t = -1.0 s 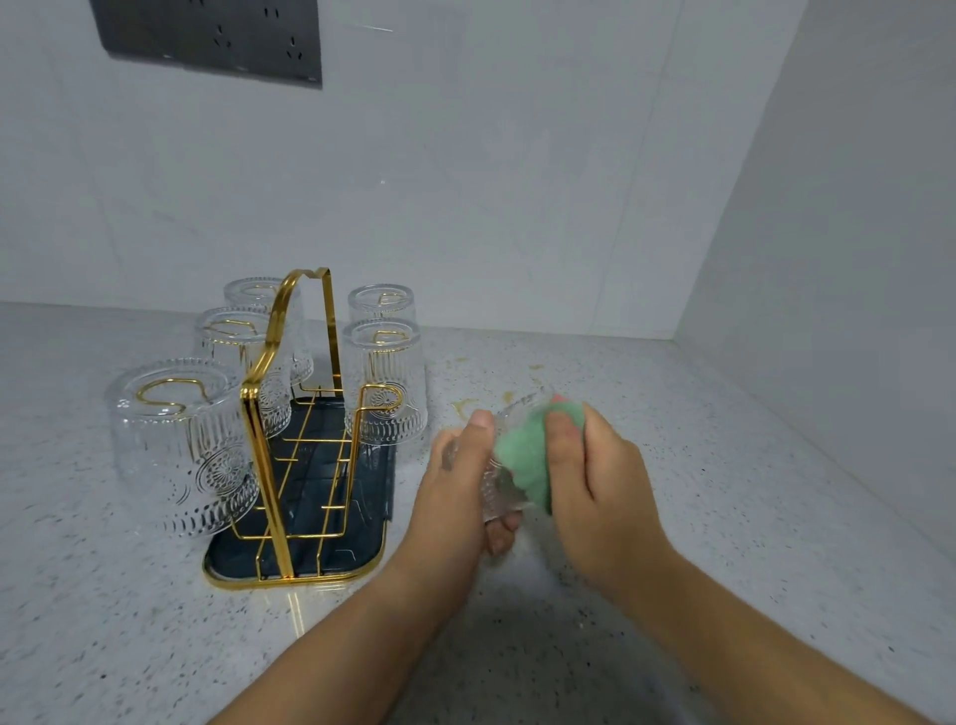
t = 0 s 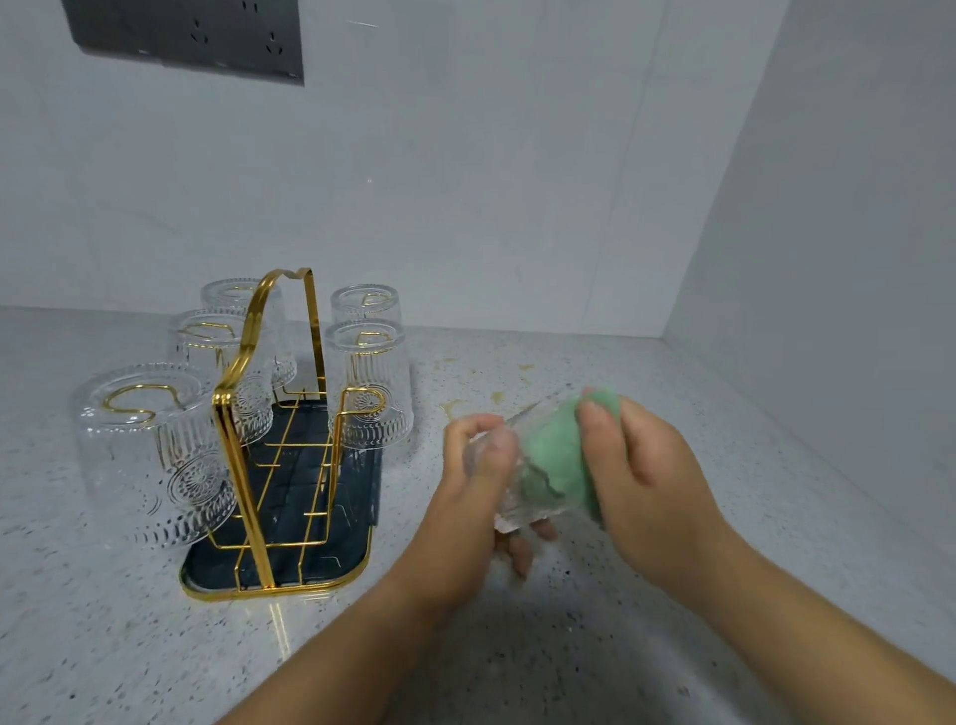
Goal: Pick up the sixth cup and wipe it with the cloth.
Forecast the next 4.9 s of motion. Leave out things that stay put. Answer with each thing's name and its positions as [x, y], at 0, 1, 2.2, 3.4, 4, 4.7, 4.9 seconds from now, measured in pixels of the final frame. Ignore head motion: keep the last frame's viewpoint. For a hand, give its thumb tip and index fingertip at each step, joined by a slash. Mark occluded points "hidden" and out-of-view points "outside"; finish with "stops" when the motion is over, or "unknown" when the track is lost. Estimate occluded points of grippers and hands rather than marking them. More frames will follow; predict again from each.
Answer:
clear ribbed glass cup: [530, 459] [524, 466] [497, 393] [534, 403] [515, 442] [504, 482] [482, 488]
green and pink cloth: [568, 448] [568, 457] [594, 453] [607, 484] [587, 526] [606, 503] [580, 555]
left hand: [512, 420]/[524, 436] [554, 485]/[520, 439] [557, 374]/[497, 346] [605, 417]/[517, 352] [578, 463]/[497, 397] [581, 493]/[500, 427] [565, 491]/[479, 430]
right hand: [578, 398]/[586, 466] [566, 383]/[572, 455] [629, 450]/[549, 408] [639, 447]/[518, 428] [590, 460]/[510, 439] [584, 488]/[561, 499] [555, 557]/[536, 522]

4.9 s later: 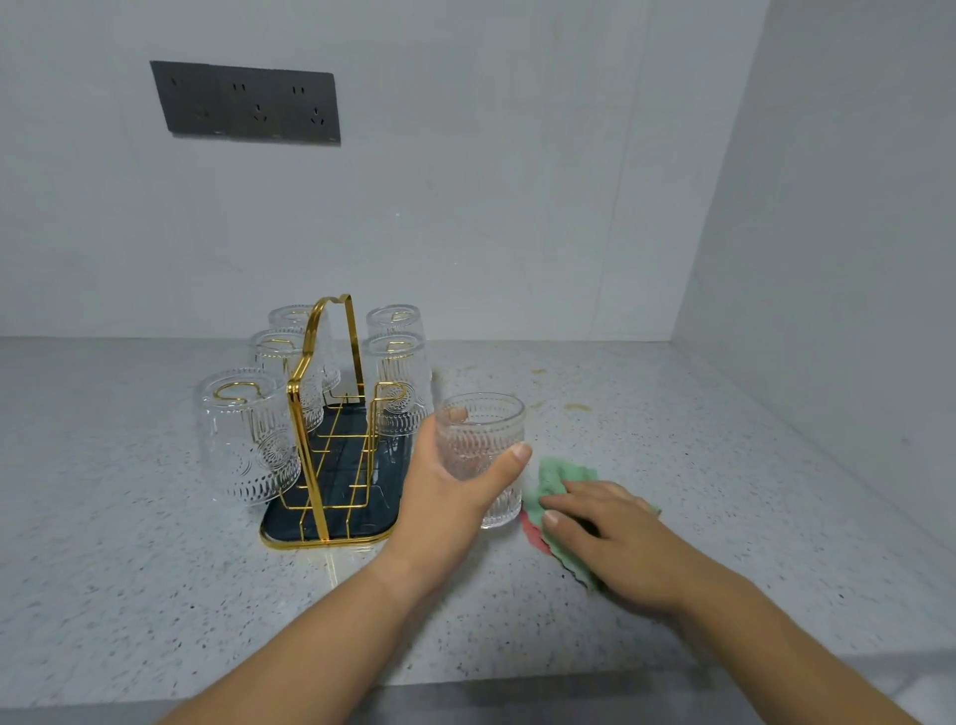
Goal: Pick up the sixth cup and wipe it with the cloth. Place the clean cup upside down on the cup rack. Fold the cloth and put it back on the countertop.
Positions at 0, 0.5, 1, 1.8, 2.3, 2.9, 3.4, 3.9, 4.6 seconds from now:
clear ribbed glass cup: [482, 456] [506, 436] [527, 402] [413, 369] [393, 408] [402, 436] [393, 429] stops
green and pink cloth: [565, 511] [553, 536] [553, 536] [553, 536] [553, 536] [553, 536] [553, 536] [589, 521] [598, 496]
left hand: [541, 451]/[480, 413] [549, 453]/[499, 400] [553, 448]/[486, 373] [406, 371]/[382, 296] [388, 393]/[362, 334] [391, 431]/[367, 366] [421, 420]/[407, 323] [551, 496]/[524, 500] [540, 457]/[531, 457]
right hand: [546, 515]/[536, 492] [542, 443]/[511, 457] [560, 395]/[525, 398] [391, 334]/[403, 290] [370, 384]/[385, 332] [374, 423]/[390, 362] [431, 387]/[434, 355] [581, 474]/[574, 462] [608, 442]/[627, 462]

